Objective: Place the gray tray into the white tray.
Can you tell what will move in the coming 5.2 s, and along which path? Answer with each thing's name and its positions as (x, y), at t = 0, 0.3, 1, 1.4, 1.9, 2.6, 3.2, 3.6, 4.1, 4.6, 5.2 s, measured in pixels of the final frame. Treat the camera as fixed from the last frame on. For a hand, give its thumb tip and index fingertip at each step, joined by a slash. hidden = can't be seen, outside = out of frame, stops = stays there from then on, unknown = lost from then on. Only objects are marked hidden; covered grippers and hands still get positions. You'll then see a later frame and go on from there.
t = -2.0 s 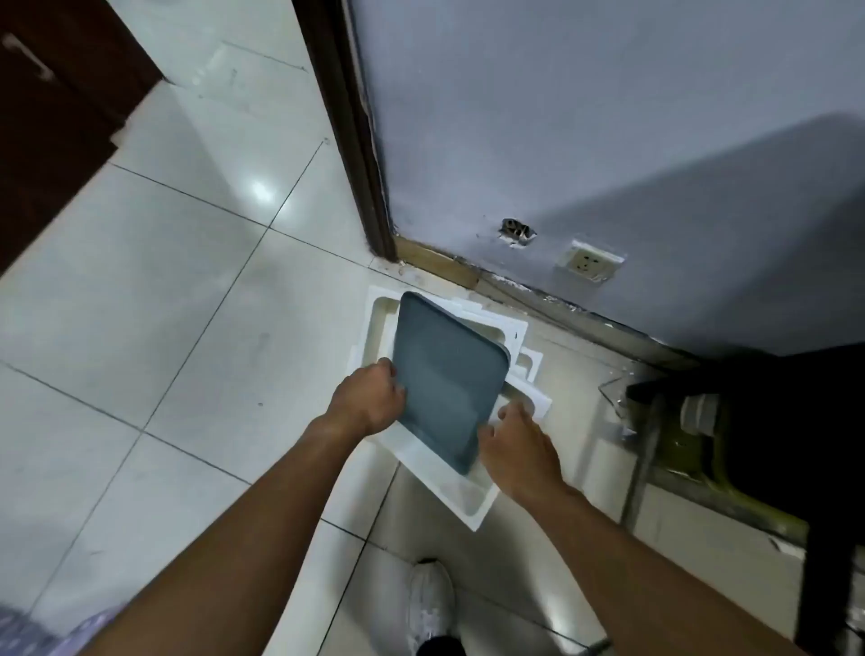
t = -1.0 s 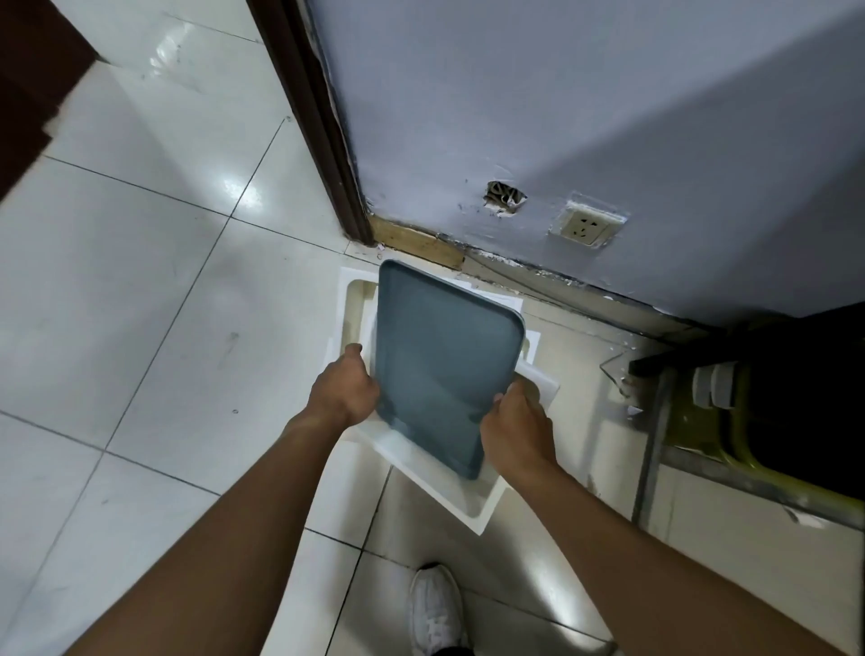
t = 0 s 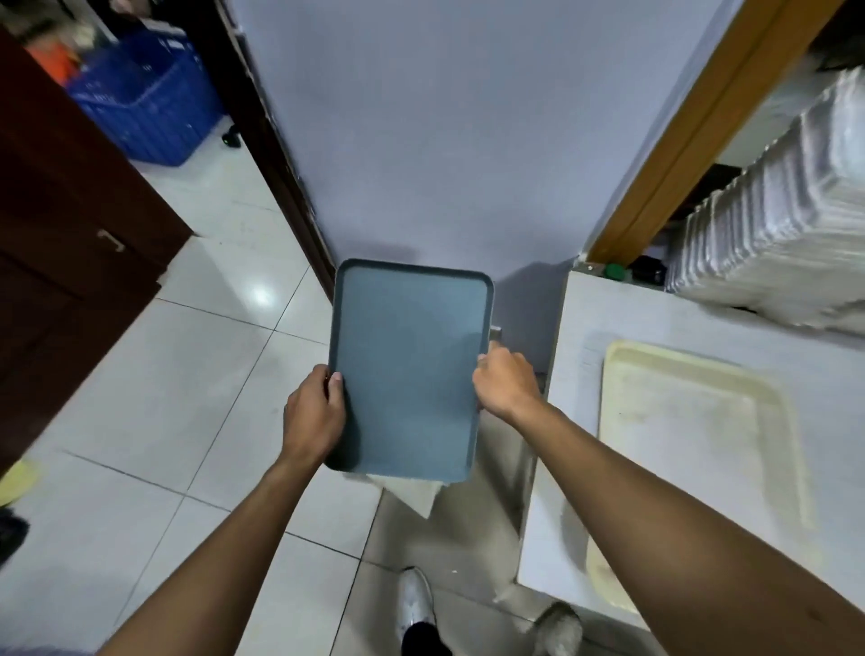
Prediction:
gray flat tray: (408, 368) (446, 351) (640, 359) (687, 399) (686, 474) (682, 492) (672, 482) (672, 485) (672, 483) (674, 482) (668, 457)
cream flat tray: (703, 467) (703, 467) (703, 467) (703, 467) (703, 467) (703, 467) (703, 467) (703, 467) (688, 483) (683, 478) (669, 451)
left hand: (334, 374)/(337, 388) (358, 346)/(365, 382) (592, 357)/(591, 389) (644, 424)/(648, 409) (657, 533)/(631, 480) (775, 647)/(648, 507) (681, 644)/(631, 501) (669, 639)/(622, 504) (650, 624)/(618, 514) (654, 623)/(616, 516) (640, 586)/(611, 492)
right hand: (489, 366)/(481, 369) (556, 324)/(552, 329) (860, 434)/(827, 401) outside outside/(863, 555) (842, 574)/(819, 536) (839, 600)/(823, 530) (824, 605)/(828, 551) outside/(804, 556) outside/(799, 563) (773, 636)/(802, 535)

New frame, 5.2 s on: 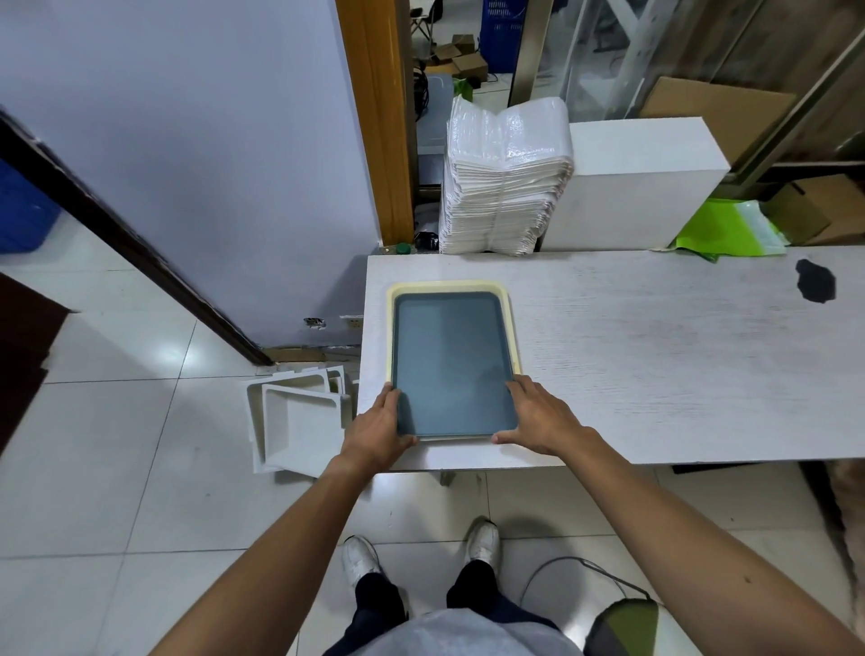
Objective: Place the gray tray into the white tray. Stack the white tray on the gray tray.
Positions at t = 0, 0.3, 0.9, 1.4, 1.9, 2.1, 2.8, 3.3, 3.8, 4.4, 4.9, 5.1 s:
deep white plastic tray: (301, 430) (301, 430) (301, 430) (301, 430) (301, 430) (301, 430) (301, 430) (299, 424) (289, 431) (256, 395) (256, 342) (282, 318)
left hand: (419, 440)/(398, 391) (415, 431)/(395, 383) (344, 389)/(336, 377) (264, 389)/(261, 383) (244, 398)/(242, 396) (259, 411)/(258, 409) (312, 452)/(303, 451) (315, 459)/(303, 455) (290, 472)/(266, 477) (225, 446)/(215, 450) (188, 382)/(181, 384) (208, 344)/(197, 344)
right hand: (490, 437)/(510, 378) (488, 424)/(506, 377) (474, 363)/(488, 340) (360, 363)/(368, 343) (304, 393)/(309, 376) (309, 408)/(313, 396) (333, 401)/(335, 392) (334, 399)/(331, 393) (324, 392)/(326, 388) (311, 362)/(319, 359) (340, 327)/(348, 321) (384, 328)/(388, 323)

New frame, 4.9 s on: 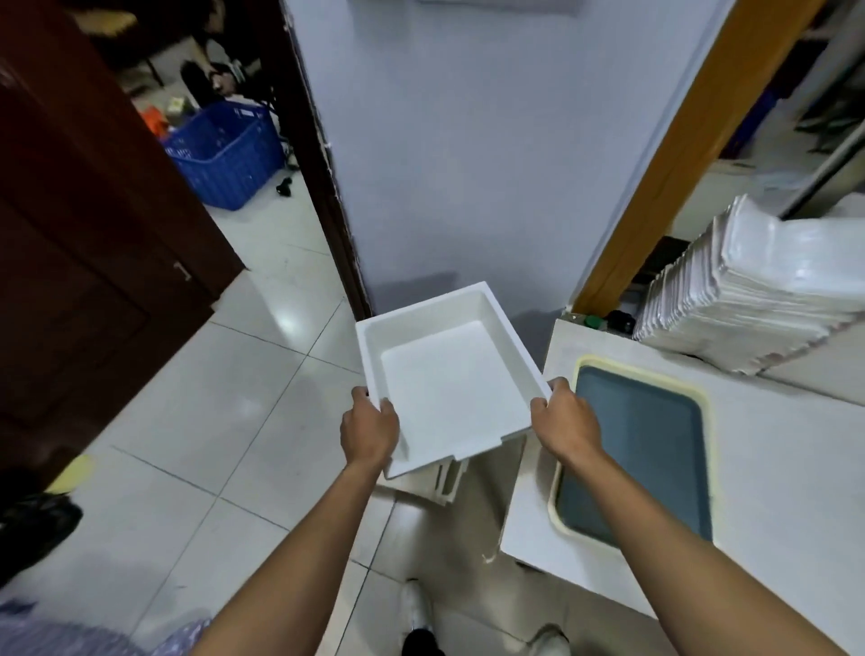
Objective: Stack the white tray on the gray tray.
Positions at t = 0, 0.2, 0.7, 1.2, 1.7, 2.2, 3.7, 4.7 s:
deep white plastic tray: (450, 381) (489, 370) (631, 376) (701, 416) (696, 410) (686, 417) (659, 465) (664, 470)
left hand: (382, 399)/(371, 396) (420, 374)/(406, 368) (552, 361)/(537, 351) (615, 377)/(606, 367) (605, 395)/(597, 353) (609, 367)/(595, 331) (566, 445)/(572, 422) (579, 441)/(568, 414)
right hand: (544, 400)/(549, 393) (597, 421)/(598, 414) (747, 458)/(752, 442) (813, 457)/(823, 452) (833, 432)/(843, 420) (842, 420)/(850, 409) (768, 481)/(780, 480) (773, 501)/(784, 481)

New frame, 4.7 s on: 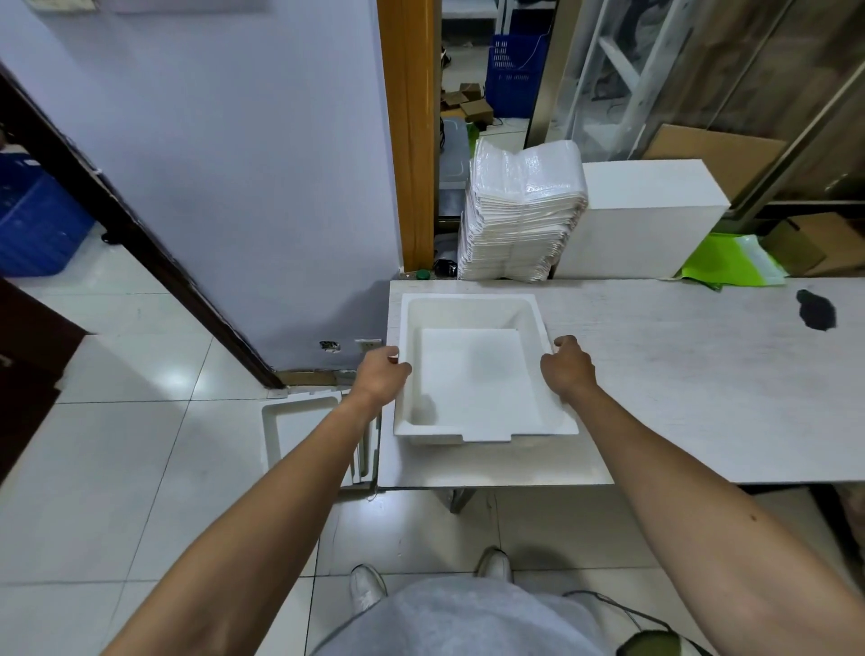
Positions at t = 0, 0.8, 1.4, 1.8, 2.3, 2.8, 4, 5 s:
left hand: (405, 368)/(398, 351) (406, 356)/(398, 339) (404, 385)/(396, 363) (404, 376)/(398, 351) (404, 359)/(397, 337) (398, 373)/(394, 352) (403, 366)/(400, 375) (424, 370)/(418, 380)
right hand: (550, 360)/(559, 345) (556, 354)/(563, 357) (555, 377)/(565, 380) (558, 374)/(557, 375) (558, 376)/(561, 375) (550, 381)/(553, 377) (547, 355)/(546, 367) (557, 342)/(554, 359)

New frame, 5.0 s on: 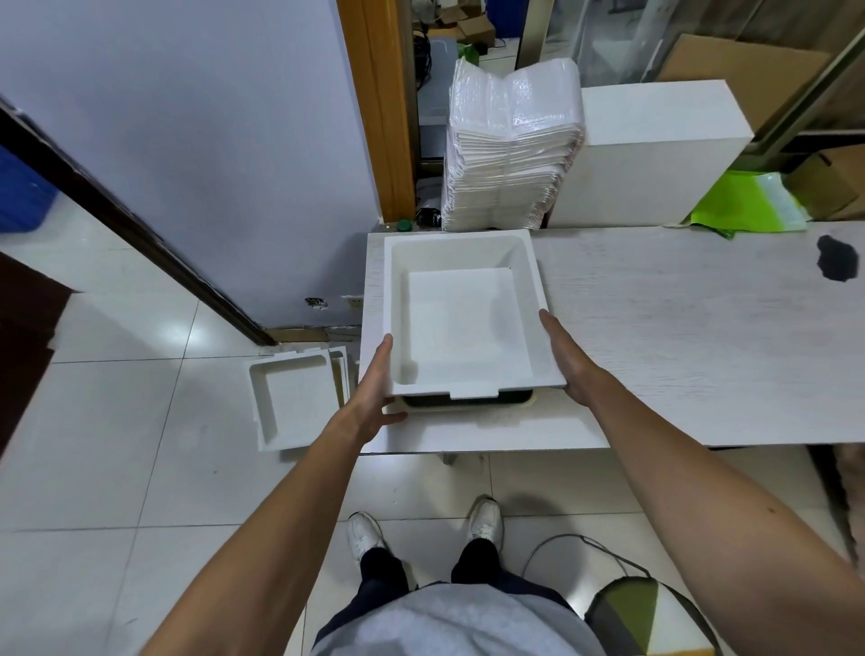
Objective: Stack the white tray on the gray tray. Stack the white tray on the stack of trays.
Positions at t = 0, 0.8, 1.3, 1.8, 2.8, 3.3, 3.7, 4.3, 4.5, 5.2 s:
deep white plastic tray: (296, 399) (296, 399) (296, 399) (296, 399) (296, 399) (297, 393) (290, 391) (262, 351) (248, 335) (263, 250)
left hand: (393, 336)/(392, 344) (338, 308)/(355, 319) (217, 325)/(233, 333) (168, 361)/(193, 369) (265, 423)/(254, 421) (259, 422)/(259, 416) (251, 416)/(251, 411) (210, 379)/(211, 380) (186, 365)/(191, 366) (154, 259)/(159, 266)
right hand: (541, 303)/(541, 319) (508, 273)/(527, 276) (345, 282)/(364, 277) (266, 335)/(289, 334) (329, 400)/(341, 391) (325, 396)/(332, 387) (323, 384)/(327, 378) (305, 338)/(312, 340) (301, 330)/(303, 334) (350, 242)/(364, 242)

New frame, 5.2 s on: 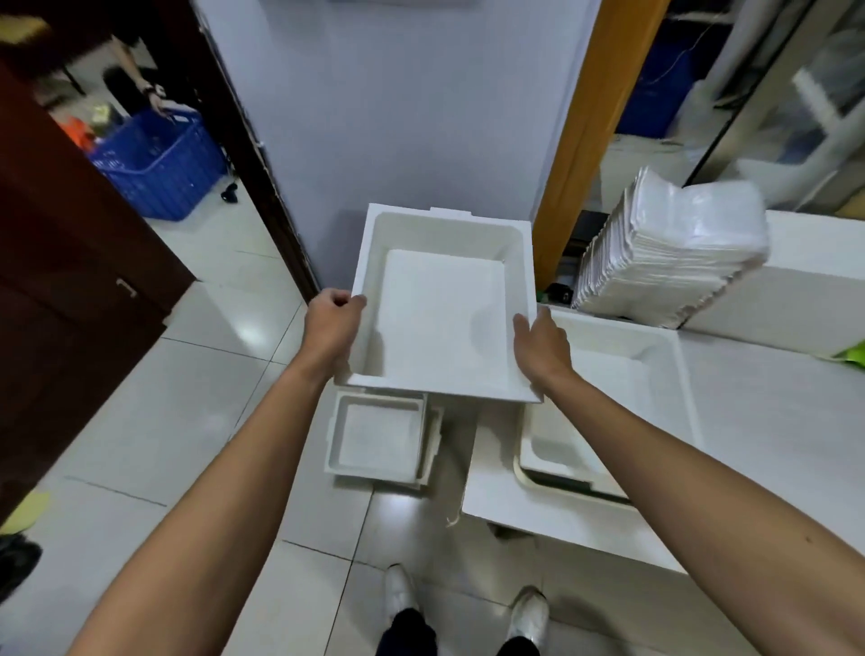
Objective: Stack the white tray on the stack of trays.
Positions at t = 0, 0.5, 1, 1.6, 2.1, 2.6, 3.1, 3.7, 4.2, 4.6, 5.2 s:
deep white plastic tray: (445, 303) (560, 297) (635, 325) (656, 349) (613, 345) (625, 301) (632, 358) (612, 323) (624, 367) (627, 388) (614, 386)
left hand: (360, 292)/(360, 298) (478, 303)/(469, 303) (548, 326)/(539, 314) (554, 288)/(504, 217) (535, 268)/(525, 250) (522, 275)/(518, 273) (560, 282)/(531, 217) (529, 278)/(518, 268) (545, 350)/(541, 347) (553, 372)/(548, 373) (539, 388)/(535, 378)
right hand: (523, 313)/(528, 313) (666, 312)/(664, 316) (753, 343)/(752, 339) (793, 304)/(784, 293) (730, 316)/(755, 281) (744, 333)/(736, 336) (774, 325)/(760, 322) (742, 346)/(776, 339) (724, 391)/(727, 395) (726, 410)/(726, 407) (708, 402)/(714, 401)

